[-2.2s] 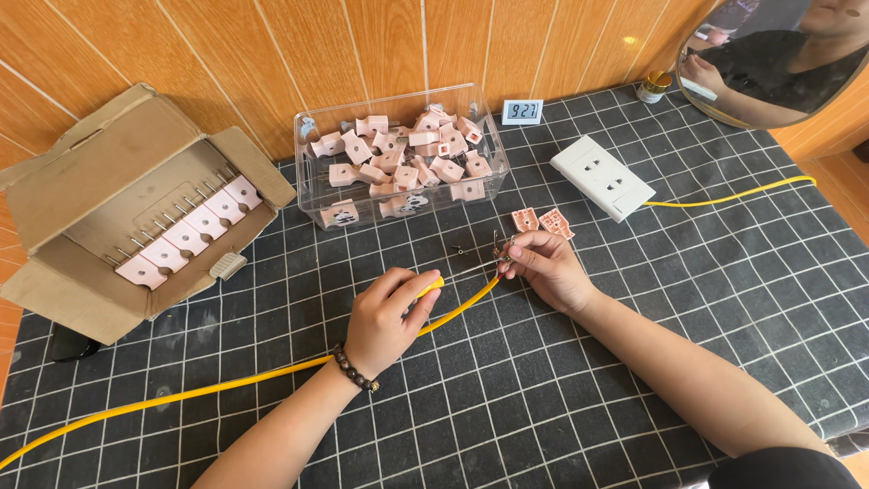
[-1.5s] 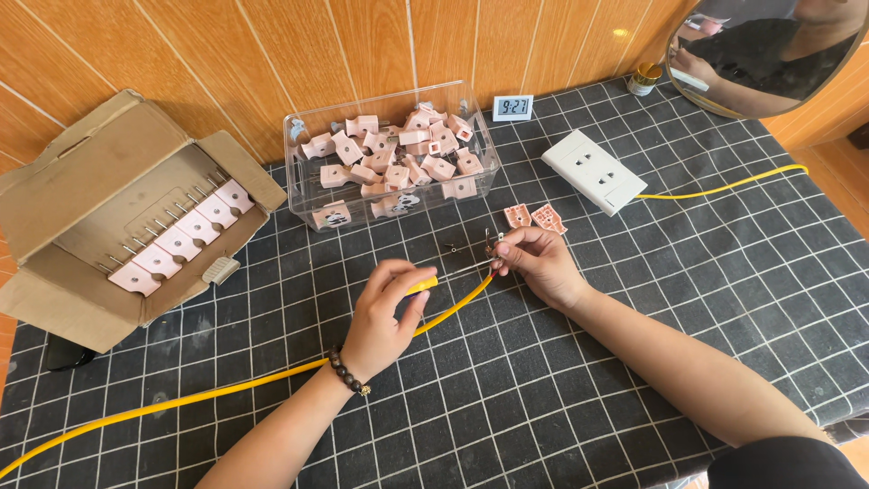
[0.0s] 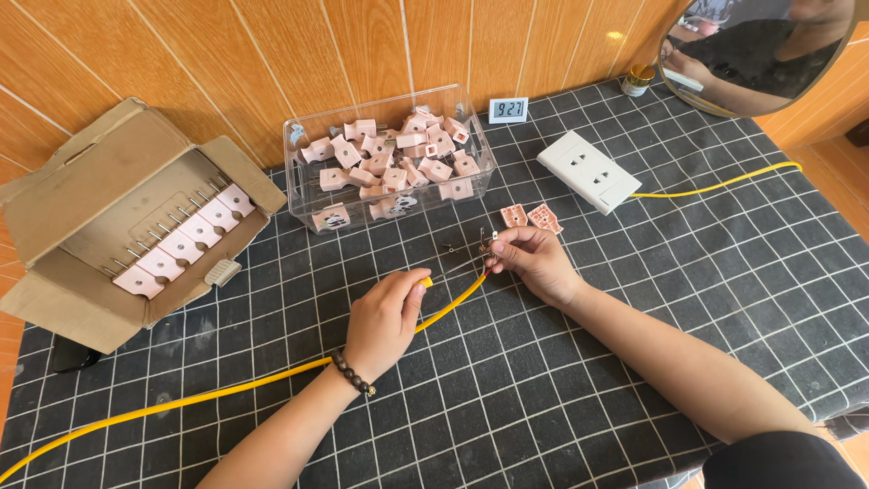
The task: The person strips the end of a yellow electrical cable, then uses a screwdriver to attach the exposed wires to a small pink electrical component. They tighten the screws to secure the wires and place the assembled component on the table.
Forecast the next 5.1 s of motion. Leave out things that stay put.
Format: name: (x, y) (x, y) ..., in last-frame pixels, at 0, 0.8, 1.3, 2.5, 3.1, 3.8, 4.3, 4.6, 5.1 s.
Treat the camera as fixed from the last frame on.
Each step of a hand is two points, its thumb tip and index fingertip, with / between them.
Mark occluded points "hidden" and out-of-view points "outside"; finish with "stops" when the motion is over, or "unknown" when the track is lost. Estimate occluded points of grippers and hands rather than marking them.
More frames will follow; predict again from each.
yellow-handled screwdriver: (426, 283) (433, 311) (436, 315) (436, 316) (437, 315) (437, 314) (430, 286) (426, 286) (423, 282)
metal plug pin: (490, 246) (491, 245) (491, 255) (472, 269) stops
left hand: (421, 284)/(427, 274) (440, 317)/(437, 305) (442, 321)/(440, 309) (443, 324)/(439, 312) (444, 322)/(441, 310) (444, 322)/(441, 310) (431, 300)/(432, 280) (426, 294)/(429, 279) (422, 289)/(425, 276)

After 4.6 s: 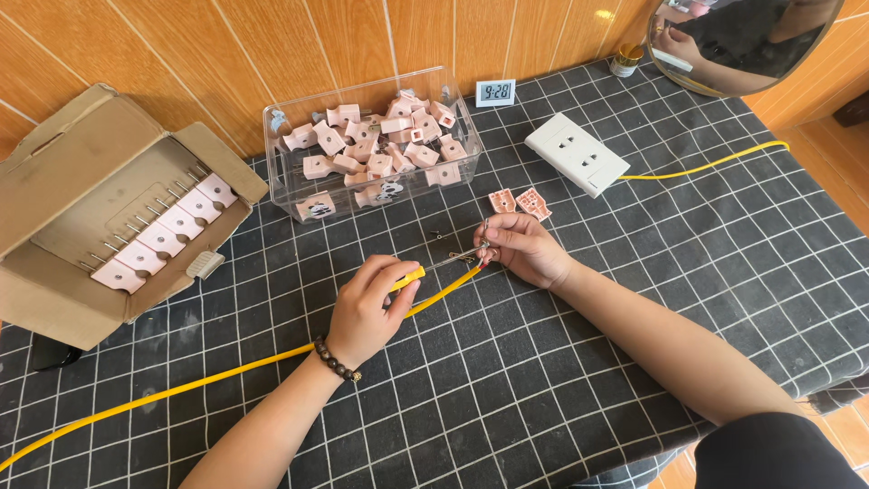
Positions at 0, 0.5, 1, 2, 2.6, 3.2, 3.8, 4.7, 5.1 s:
left hand: (415, 283)/(417, 267) (410, 278)/(412, 265) (410, 277)/(413, 266) (407, 279)/(413, 266) (407, 280)/(410, 267) (406, 276)/(414, 264) (396, 267)/(402, 267) (406, 273)/(408, 260) (429, 296)/(424, 283)

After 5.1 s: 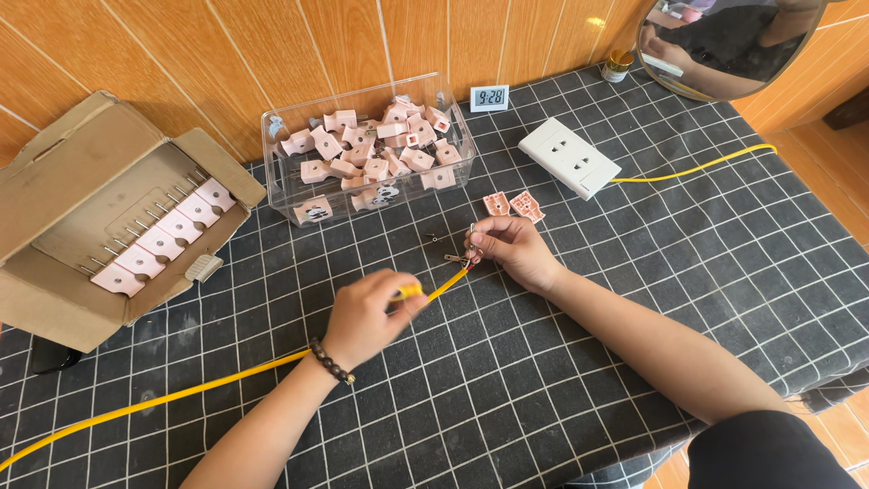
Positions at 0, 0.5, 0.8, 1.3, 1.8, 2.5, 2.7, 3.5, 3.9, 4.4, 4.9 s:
yellow-handled screwdriver: (410, 291) (415, 300) (414, 296) (417, 301) (412, 293) (372, 262) (379, 278) (424, 326) (423, 327) (411, 310) (415, 309)
yellow cable with stripped end: (247, 372) (250, 365) (252, 362) (253, 367) (250, 361) (222, 351) (200, 361) stops
metal plug pin: (471, 239) (475, 241) (477, 241) (476, 240) (478, 241) (474, 234) (462, 252) (446, 315) (445, 313) (437, 298) (440, 297)
pink plug shell half: (527, 206) (527, 206) (527, 206) (527, 206) (527, 206) (527, 206) (527, 206) (522, 206) (523, 205) (450, 301) (449, 302)
left hand: (424, 297)/(419, 284) (419, 303)/(418, 295) (416, 301)/(414, 291) (418, 305)/(418, 296) (414, 299)/(413, 287) (374, 267)/(368, 256) (390, 276)/(389, 269) (424, 313)/(434, 308) (424, 313)/(433, 309) (419, 304)/(428, 294) (420, 305)/(430, 295)
right hand: (469, 235)/(467, 235) (477, 231)/(471, 236) (478, 232)/(471, 240) (477, 228)/(471, 236) (479, 229)/(474, 240) (473, 232)/(468, 232) (464, 253)/(459, 253) (516, 211)/(529, 188) (515, 213)/(526, 202) (443, 312)/(439, 303) (443, 313)/(440, 307)

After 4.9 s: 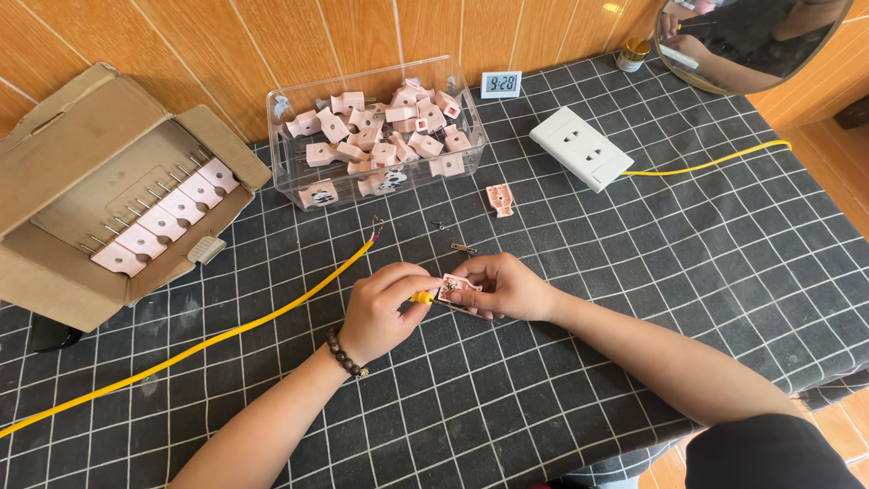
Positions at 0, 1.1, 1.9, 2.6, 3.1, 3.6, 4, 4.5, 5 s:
yellow-handled screwdriver: (424, 296) (413, 269) (419, 273) (418, 272) (418, 263) (418, 260) (420, 266) stops
metal plug pin: (448, 285) (476, 226) stops
pink plug shell half: (458, 291) (486, 236) (491, 230) (488, 231) stops
left hand: (429, 293)/(439, 283) (417, 279)/(416, 245) (423, 282)/(418, 268) (417, 279)/(416, 269) (418, 277)/(427, 269) (415, 272)/(427, 262) (420, 280)/(434, 269) (416, 275)/(425, 254) (421, 281)/(437, 272)
right hand: (451, 302)/(448, 295) (482, 239)/(479, 242) (484, 235)/(485, 232) (483, 238)/(487, 232) stops

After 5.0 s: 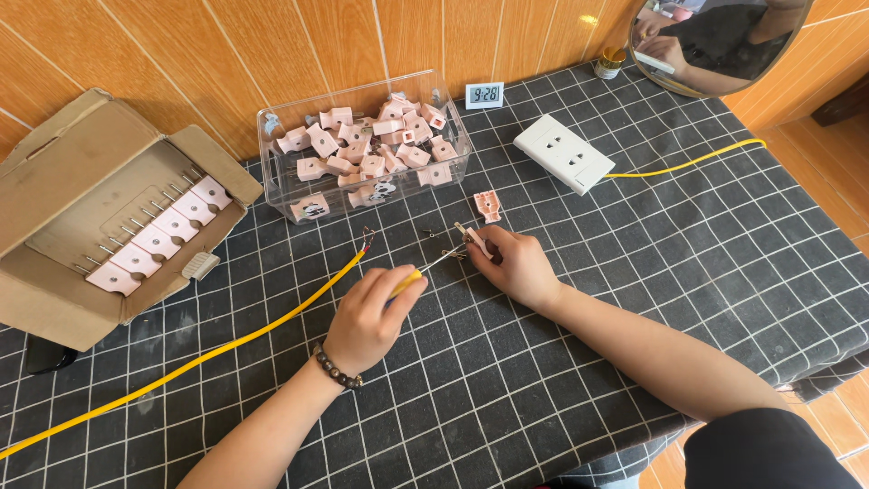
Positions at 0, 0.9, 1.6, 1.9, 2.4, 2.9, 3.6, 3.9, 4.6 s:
yellow-handled screwdriver: (413, 277) (397, 265) (420, 314) (427, 327) (417, 326) (420, 327) (423, 335) (423, 339) (403, 273)
metal plug pin: (454, 254) (454, 254) (444, 275) (440, 279) (434, 284) (434, 292) (440, 302) (440, 303) (486, 216)
metal plug pin: (462, 231) (487, 212) (460, 242) (452, 254) (439, 293) (439, 301) (440, 314) (440, 315) (477, 217)
pink plug shell half: (477, 242) (490, 224) (473, 258) (467, 270) (450, 295) (451, 304) (456, 317) (456, 319) (485, 230)
left hand: (413, 288)/(428, 279) (387, 267)/(398, 259) (422, 293)/(435, 277) (418, 303)/(437, 297) (423, 304)/(431, 293) (423, 308)/(431, 296) (429, 312)/(437, 304) (432, 311)/(439, 306) (413, 282)/(410, 259)
right hand: (474, 248)/(477, 241) (491, 221)/(478, 228) (471, 247)/(454, 262) (462, 259)/(447, 276) (447, 297)/(437, 298) (443, 311)/(440, 310) (446, 323)/(443, 328) (448, 325)/(445, 331) (478, 225)/(472, 224)

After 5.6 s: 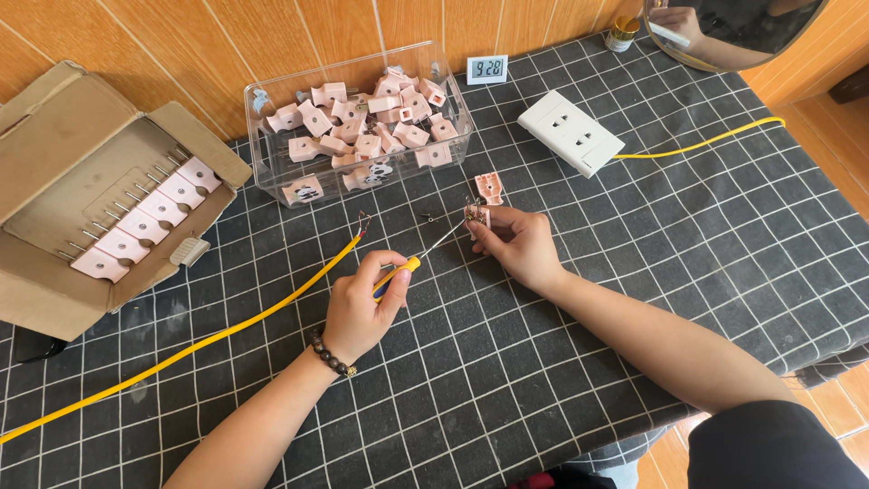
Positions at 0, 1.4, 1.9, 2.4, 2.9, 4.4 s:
pink plug shell half: (478, 220) (475, 224) (475, 224) (475, 228) (476, 228) (490, 197)
left hand: (408, 272)/(404, 266) (409, 276)/(413, 260) (409, 273)/(423, 268) (415, 280)/(416, 264) (411, 277)/(410, 252) (416, 278)/(430, 273)
right hand: (470, 224)/(470, 216) (472, 231)/(474, 219) (473, 232)/(474, 218) (471, 234)/(472, 219) (472, 234)/(472, 219) (486, 202)/(494, 181)

